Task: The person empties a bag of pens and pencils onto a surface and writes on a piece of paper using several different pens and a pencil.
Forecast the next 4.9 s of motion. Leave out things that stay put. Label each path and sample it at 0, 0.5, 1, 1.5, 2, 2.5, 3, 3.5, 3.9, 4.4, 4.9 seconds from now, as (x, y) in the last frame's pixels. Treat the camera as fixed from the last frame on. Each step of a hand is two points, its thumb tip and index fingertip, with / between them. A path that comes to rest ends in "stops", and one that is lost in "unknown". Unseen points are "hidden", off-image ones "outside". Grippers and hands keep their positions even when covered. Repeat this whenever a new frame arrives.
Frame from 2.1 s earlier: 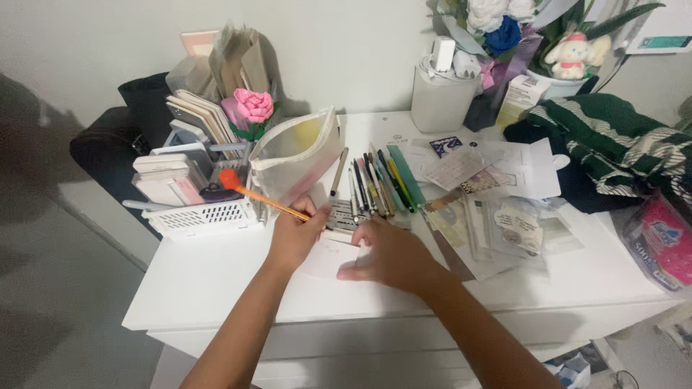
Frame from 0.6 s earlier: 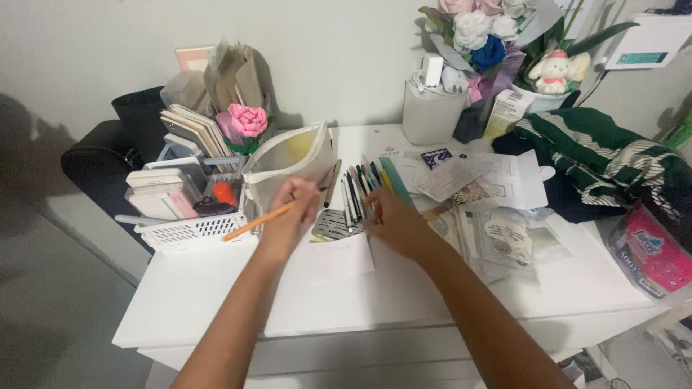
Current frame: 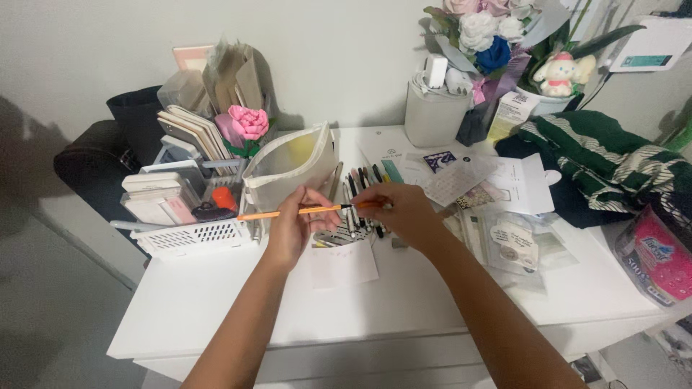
orange pen: (294, 212) (295, 211) (351, 185) (291, 145) (308, 162) (325, 178) (325, 178) hidden hidden hidden hidden
light blue and mint mechanical pencil: hidden hidden hidden hidden hidden (386, 193) (366, 203) (340, 215) (289, 201) (291, 224) (301, 229)
small white note paper: (344, 264) (344, 264) (344, 264) (344, 264) (344, 264) (344, 264) (344, 264) (344, 264) (331, 276) (314, 275) (317, 277)
translucent white zip pouch: (290, 173) (290, 173) (290, 173) (288, 175) (293, 171) (309, 182) (304, 178) (289, 171) stops
left hand: (299, 186)/(324, 205) (301, 186)/(329, 203) (333, 203)/(339, 196) (298, 199)/(293, 163) (300, 204)/(297, 162) (301, 208)/(316, 198) (307, 211)/(321, 204) (345, 229)/(344, 232) (331, 206)/(318, 209) (325, 238)/(308, 246) (324, 244)/(307, 251)
right hand: (361, 213)/(359, 202) (356, 204)/(351, 193) (360, 188)/(355, 186) (311, 128)/(303, 131) (365, 156)/(369, 153) (379, 193)/(384, 174) (361, 188)/(354, 162) (338, 208)/(333, 174) (358, 291)/(351, 280) (343, 294)/(337, 285) (357, 286)/(338, 285)

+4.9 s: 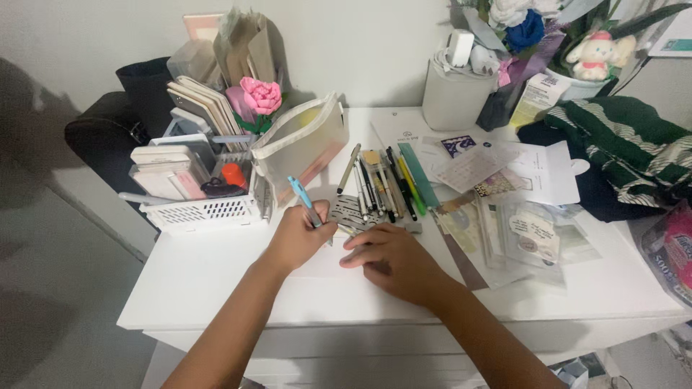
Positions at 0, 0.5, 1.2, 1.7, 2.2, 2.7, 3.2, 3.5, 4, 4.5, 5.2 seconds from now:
light blue and mint mechanical pencil: (309, 209) (296, 192) (383, 118) (339, 66) hidden hidden hidden hidden hidden hidden hidden
yellow pen with green cap: (411, 184) (411, 184) (411, 184) (411, 184) (411, 184) (411, 184) (411, 184) (407, 173) (329, 162) (288, 178) (318, 220)
translucent white zip pouch: (299, 149) (299, 149) (301, 135) (300, 131) (299, 137) (303, 135) (309, 139) (305, 134) (300, 143) stops
left hand: (333, 225)/(315, 232) (316, 190)/(311, 216) (331, 155)/(323, 139) (298, 147)/(300, 127) (304, 162)/(312, 132) (309, 166)/(320, 145) (283, 149)/(295, 130) (321, 159)/(325, 143) (345, 163)/(350, 155) (297, 164)/(313, 176) (339, 221)/(322, 233)
right hand: (366, 270)/(347, 268) (373, 262)/(354, 264) (394, 90)/(391, 63) (352, 15)/(343, 23) (300, 130)/(292, 121) (403, 182)/(419, 160) (411, 186)/(408, 166) (405, 185)/(422, 173) (348, 185)/(343, 186) (359, 262)/(349, 245) (369, 240)/(359, 239)

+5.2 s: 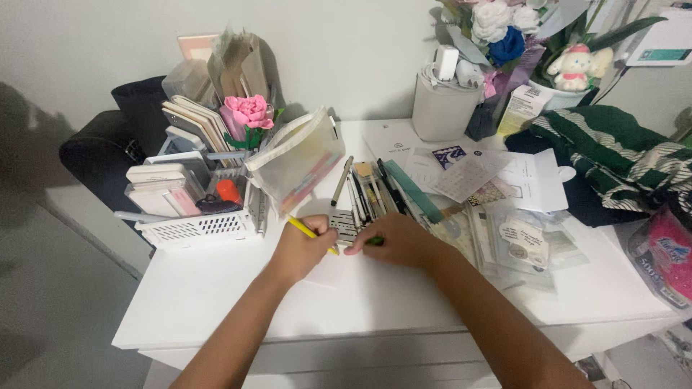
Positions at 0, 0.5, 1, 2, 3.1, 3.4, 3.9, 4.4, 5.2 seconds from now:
yellow pen with green cap: (313, 234) (312, 233) (290, 226) (297, 192) (319, 185) (363, 96) (284, 137) hidden hidden
small white note paper: (330, 267) (330, 266) (323, 260) (333, 240) stops
translucent white zip pouch: (296, 161) (296, 161) (296, 161) (296, 161) (296, 161) (312, 154) (309, 165) (307, 157) (302, 154)
left hand: (335, 234)/(318, 247) (333, 229)/(319, 241) (321, 208)/(321, 212) (295, 166)/(316, 177) (317, 169)/(331, 173) (313, 169)/(299, 127) (296, 163)/(299, 149) (289, 160)/(292, 144) (328, 197)/(338, 188)
right hand: (364, 252)/(354, 252) (365, 249)/(355, 251) (345, 245)/(353, 250) (372, 209)/(380, 206) (341, 183)/(340, 176) (361, 122)/(351, 119) (295, 143)/(284, 141) (322, 121)/(311, 120) (356, 173)/(349, 172)

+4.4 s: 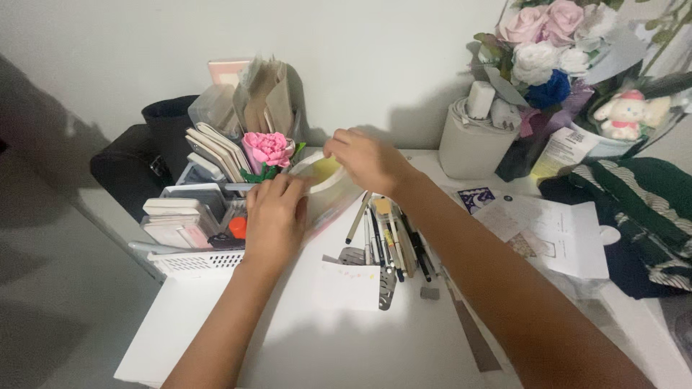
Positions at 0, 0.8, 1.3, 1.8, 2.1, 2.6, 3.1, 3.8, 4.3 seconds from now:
beige fineliner pen: (358, 218) (370, 223) (352, 204) (323, 227) (312, 241) (309, 273) (309, 277) (271, 268) (290, 244)
small white note paper: (349, 286) (349, 286) (349, 286) (349, 286) (333, 294) (329, 311) (332, 311) (335, 247) (348, 225)
left hand: (303, 202)/(308, 186) (341, 245)/(353, 237) (354, 266)/(344, 249) (330, 218)/(344, 247) (327, 239)/(337, 251) (332, 277)/(318, 288) (334, 280)/(317, 293) (315, 253)/(316, 264) (346, 242)/(335, 237)
right hand: (343, 161)/(331, 159) (375, 211)/(368, 209) (389, 210)/(375, 203) (350, 251)/(346, 244) (363, 327)/(353, 311) (354, 341)/(344, 327) (362, 333)/(356, 321) (359, 281)/(362, 288) (373, 237)/(375, 248)

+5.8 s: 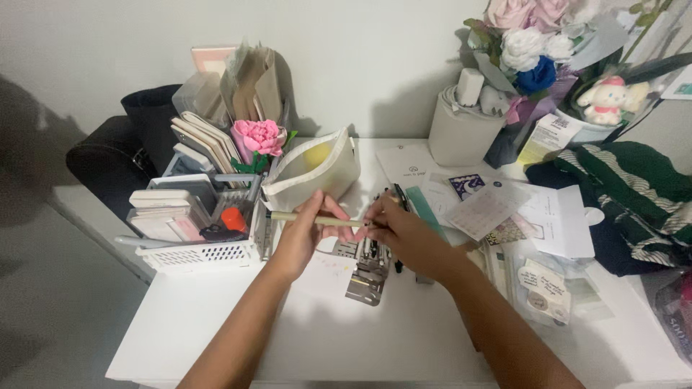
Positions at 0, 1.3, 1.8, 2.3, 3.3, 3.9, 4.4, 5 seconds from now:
beige fineliner pen: (317, 219) (321, 218) (350, 135) hidden hidden hidden hidden hidden
white pen: (362, 234) (362, 234) (362, 234) (362, 234) (376, 244) (385, 177) (337, 203) (328, 219)
left hand: (316, 191)/(341, 218) (326, 190)/(358, 190) (318, 195)/(329, 167) (308, 202)/(325, 171) (362, 211)/(375, 201) (392, 201)/(388, 190) (331, 183)/(347, 204) (332, 213)/(343, 224)
right hand: (370, 227)/(372, 220) (356, 226)/(357, 221) (384, 132)/(377, 127) (327, 160)/(315, 157) (377, 233)/(374, 231) (405, 196)/(397, 185) (408, 232)/(406, 209) (400, 240)/(389, 234)

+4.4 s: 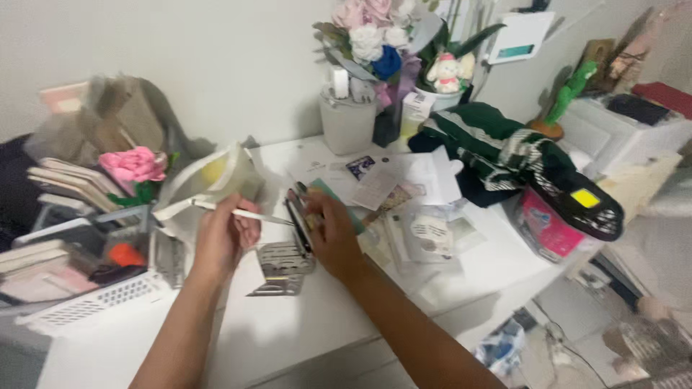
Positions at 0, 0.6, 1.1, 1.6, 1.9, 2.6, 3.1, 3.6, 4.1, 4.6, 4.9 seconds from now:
white pen: (242, 213) (228, 234) (248, 225) (239, 226) (239, 224) (206, 238) (177, 244) (210, 240) (215, 240) (211, 241) (211, 246)
small white note paper: (244, 274) (244, 274) (244, 274) (244, 274) (244, 274) (234, 284) (264, 262) (256, 258) stops
left hand: (233, 196)/(254, 212) (235, 222)/(251, 230) (225, 219)/(232, 219) (222, 219)/(226, 209) (218, 216)/(223, 204) (245, 226)/(245, 216) (222, 221)/(215, 218) (247, 234)/(239, 238) stops
right hand: (317, 223)/(309, 202) (310, 231)/(298, 229) (297, 236)/(300, 225) (289, 236)/(293, 231) (293, 242)/(297, 228) (252, 276)/(260, 263) (271, 243)/(274, 237) (276, 237)/(270, 243) (278, 237)/(268, 241) (276, 238)/(270, 247) (277, 238)/(271, 246)

